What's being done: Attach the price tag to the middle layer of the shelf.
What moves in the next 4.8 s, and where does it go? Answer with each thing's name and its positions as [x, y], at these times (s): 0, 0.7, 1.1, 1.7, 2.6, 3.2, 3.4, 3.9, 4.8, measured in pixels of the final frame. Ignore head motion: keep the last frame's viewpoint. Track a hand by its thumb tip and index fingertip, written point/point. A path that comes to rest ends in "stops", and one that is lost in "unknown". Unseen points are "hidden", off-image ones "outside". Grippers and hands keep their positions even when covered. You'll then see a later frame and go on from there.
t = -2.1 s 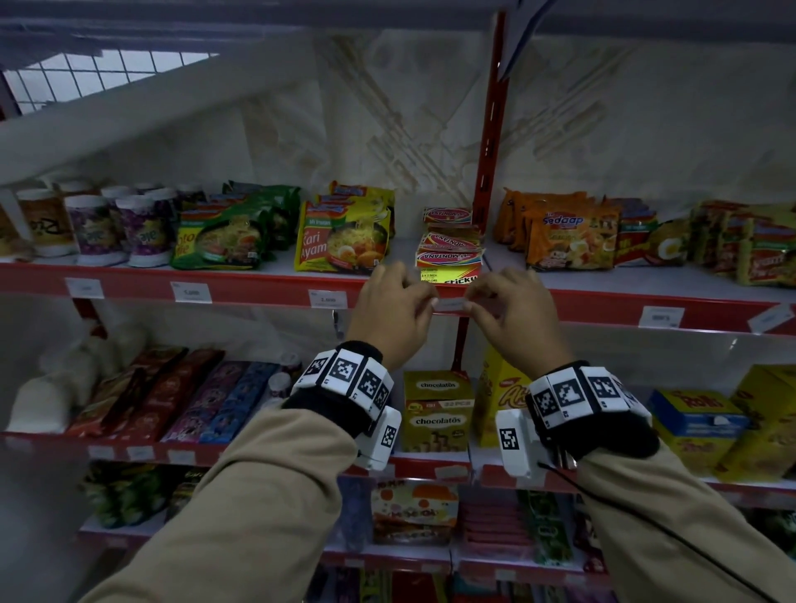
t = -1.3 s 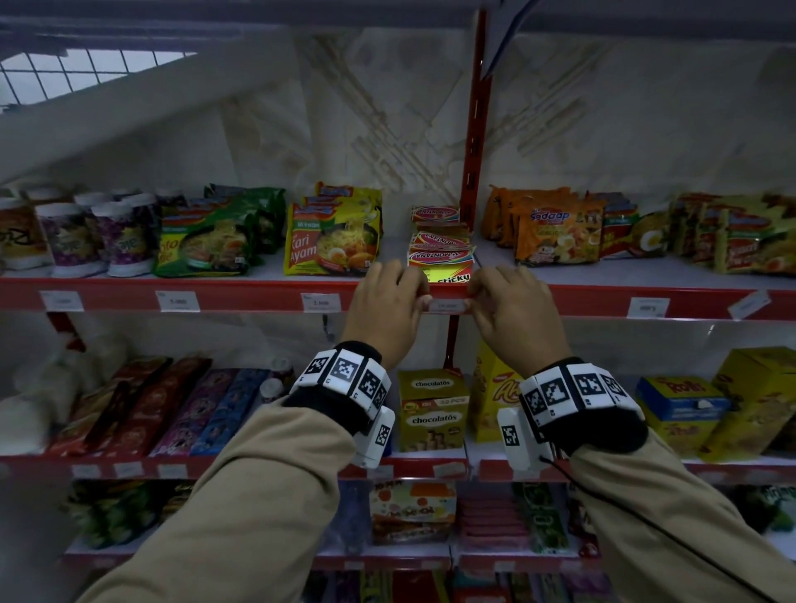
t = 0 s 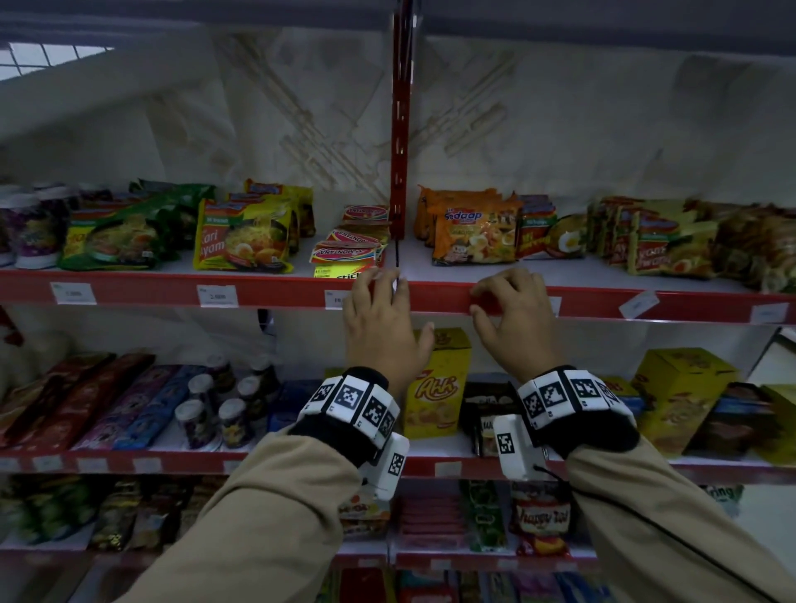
small white price tag: [555, 306] [555, 306] [555, 306] [538, 306] [524, 290] [505, 289] [517, 292] [514, 276] [496, 304]
left hand: [431, 321]/[404, 282] [418, 325]/[402, 295] [474, 325]/[466, 276] [497, 313]/[499, 295] [509, 287]/[498, 286] [498, 293]/[491, 293] [499, 294]/[490, 294] [479, 298]/[471, 285] [467, 301]/[469, 293]
right hand: [475, 308]/[477, 293] [478, 309]/[470, 288] [515, 311]/[531, 283] [542, 311]/[543, 293] [524, 289]/[528, 278] [512, 280]/[513, 281] [524, 272]/[523, 274] [525, 275]/[519, 274] [515, 301]/[511, 293]

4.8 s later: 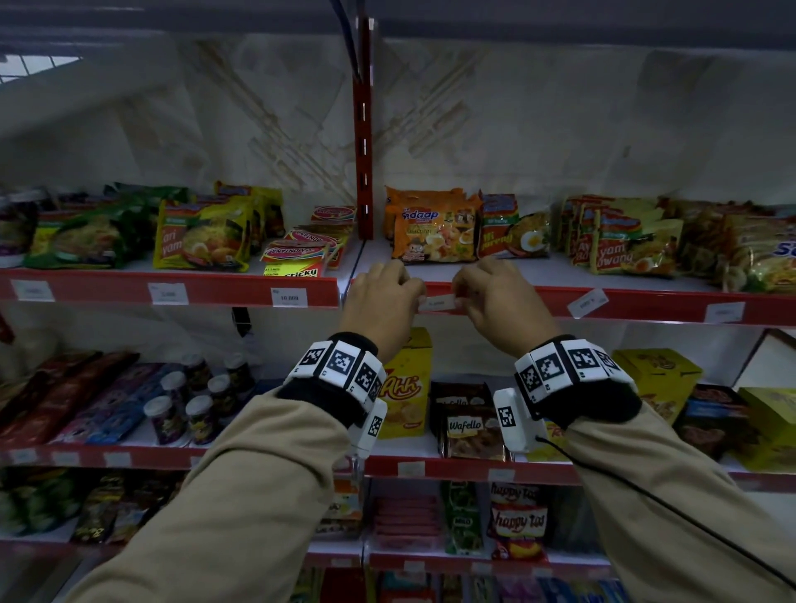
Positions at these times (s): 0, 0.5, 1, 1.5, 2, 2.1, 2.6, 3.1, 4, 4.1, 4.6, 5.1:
small white price tag: [587, 302] [587, 302] [587, 302] [590, 303] [592, 304] [592, 303] [596, 307] [609, 281] [587, 283] [585, 277] [565, 300] [561, 307]
left hand: [411, 299]/[415, 291] [419, 290]/[414, 290] [414, 297]/[417, 287] [448, 293]/[444, 281] [537, 313]/[542, 286] [541, 317]/[545, 292] [554, 311]/[549, 297] [560, 297]/[551, 292] [561, 304]/[549, 295] [560, 305]/[549, 288] [546, 294]/[537, 292] [546, 294]/[535, 294]
right hand: [458, 299]/[455, 291] [463, 300]/[457, 289] [467, 305]/[464, 295] [509, 311]/[522, 295] [578, 310]/[593, 297] [580, 310]/[595, 296] [614, 302]/[605, 293] [604, 279]/[599, 280] [601, 277]/[595, 274] [601, 273]/[596, 272] [569, 301]/[569, 293] [568, 302]/[567, 298]

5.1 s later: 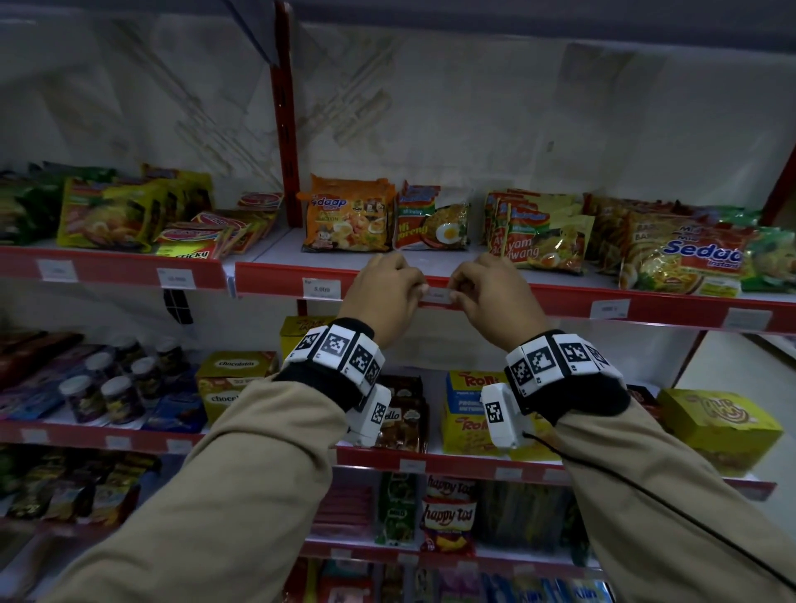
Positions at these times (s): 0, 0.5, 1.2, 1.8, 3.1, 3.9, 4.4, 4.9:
small white price tag: [609, 308] [609, 308] [609, 308] hidden [596, 311] [596, 295] [583, 295] [576, 307]
left hand: [423, 283]/[419, 283] [418, 281]/[417, 284] [415, 281]/[418, 283] [459, 288]/[443, 274] [582, 304]/[566, 300] [582, 290]/[569, 290] [569, 295]/[567, 275] [564, 297]/[551, 292]
right hand: [450, 292]/[451, 288] [451, 293]/[450, 290] [471, 299]/[460, 289] [537, 310]/[546, 291] [597, 309]/[603, 302] [609, 286]/[607, 284] [595, 291]/[590, 291] [597, 306]/[592, 300]

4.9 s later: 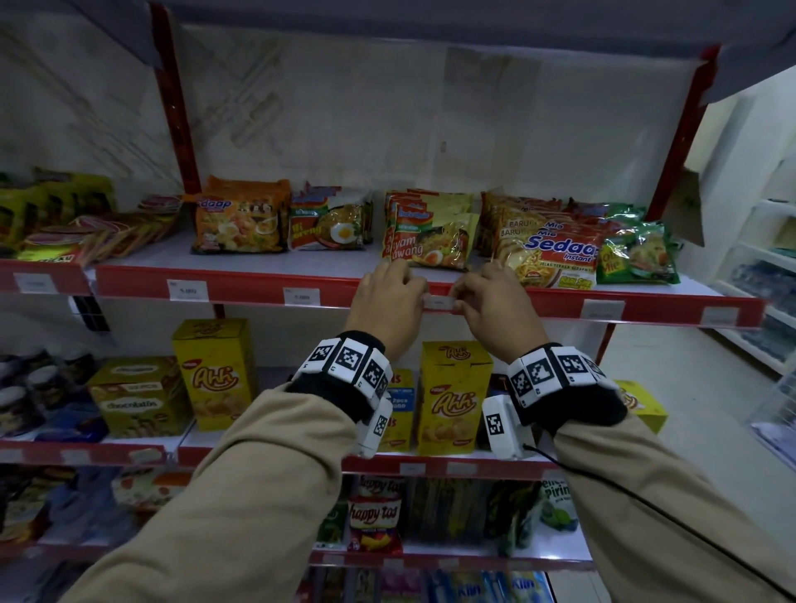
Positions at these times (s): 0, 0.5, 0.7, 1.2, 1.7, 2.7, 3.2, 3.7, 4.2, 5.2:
small white price tag: [602, 310] [602, 310] [602, 310] [602, 310] [602, 310] [602, 310] [598, 312] [600, 291] [576, 287] [571, 278]
left hand: [423, 293]/[417, 288] [422, 289]/[418, 288] [420, 289]/[415, 290] [414, 291]/[415, 289] [429, 290]/[419, 282] [552, 325]/[557, 295] [560, 323]/[557, 301] [567, 302]/[557, 295] [562, 284]/[549, 286] [543, 289]/[533, 283]
right hand: [457, 301]/[454, 295] [458, 302]/[454, 297] [459, 303]/[454, 297] [465, 307]/[460, 294] [509, 310]/[514, 291] [605, 317]/[600, 298] [598, 312]/[596, 303] [601, 280]/[606, 271] [589, 289]/[593, 270] [584, 277]/[578, 273]

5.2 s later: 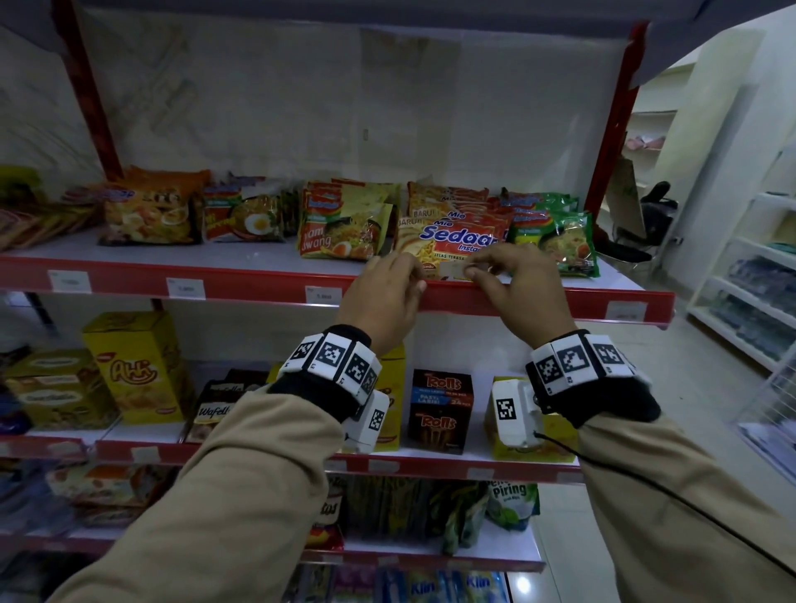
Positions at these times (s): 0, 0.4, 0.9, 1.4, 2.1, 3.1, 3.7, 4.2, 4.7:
small white price tag: [455, 270] [438, 292] [446, 303] stops
small white price tag: [626, 311] [626, 311] [626, 311] [626, 311] [626, 311] [626, 311] [626, 312] [623, 297] [596, 286]
left hand: [425, 281]/[420, 275] [430, 291]/[426, 277] [425, 292]/[425, 286] [425, 289]/[420, 287] [422, 289]/[419, 285] [578, 319]/[580, 289] [583, 316]/[577, 299] [584, 304]/[579, 297] [582, 291]/[573, 290]
right hand: [467, 269]/[463, 264] [454, 290]/[453, 281] [464, 301]/[466, 291] [464, 302]/[467, 295] [468, 305]/[476, 292] [617, 318]/[626, 298] [616, 318]/[622, 306] [626, 293]/[628, 290] [612, 281]/[609, 267]

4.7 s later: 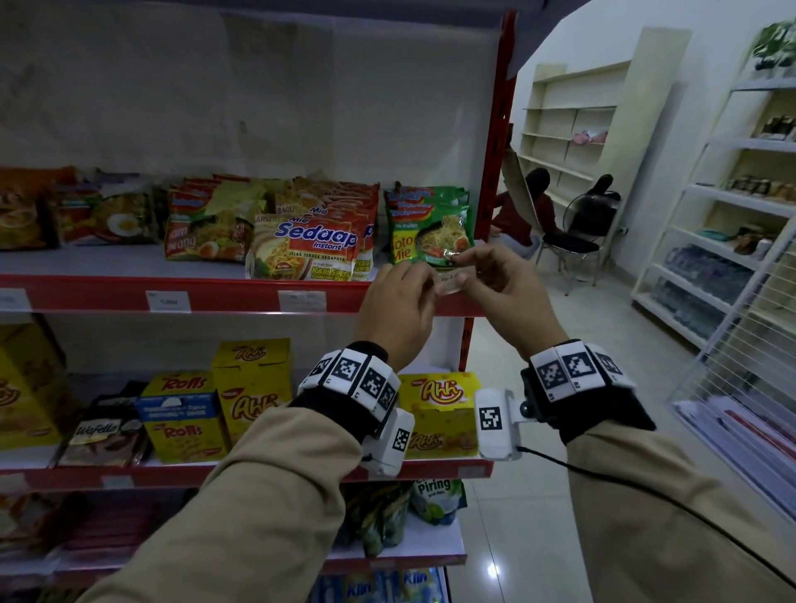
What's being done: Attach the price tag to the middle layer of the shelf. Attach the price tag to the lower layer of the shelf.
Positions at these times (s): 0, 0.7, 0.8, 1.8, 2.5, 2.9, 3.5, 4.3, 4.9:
small white price tag: [453, 281] [440, 288] [445, 294] [447, 307] [446, 304] [446, 304] hidden hidden hidden
left hand: [436, 286]/[430, 286] [431, 294]/[428, 277] [428, 295]/[423, 287] [429, 296]/[421, 296] [422, 313]/[421, 293] [413, 400]/[417, 370] [421, 502]/[423, 468] [422, 503]/[426, 462] [430, 507]/[429, 469]
right hand: [463, 275]/[461, 262] [463, 285]/[453, 283] [463, 288]/[455, 285] [466, 303]/[465, 297] [478, 313]/[476, 289] [469, 400]/[468, 374] [456, 508]/[456, 474] [462, 501]/[455, 464] [461, 494]/[462, 468]

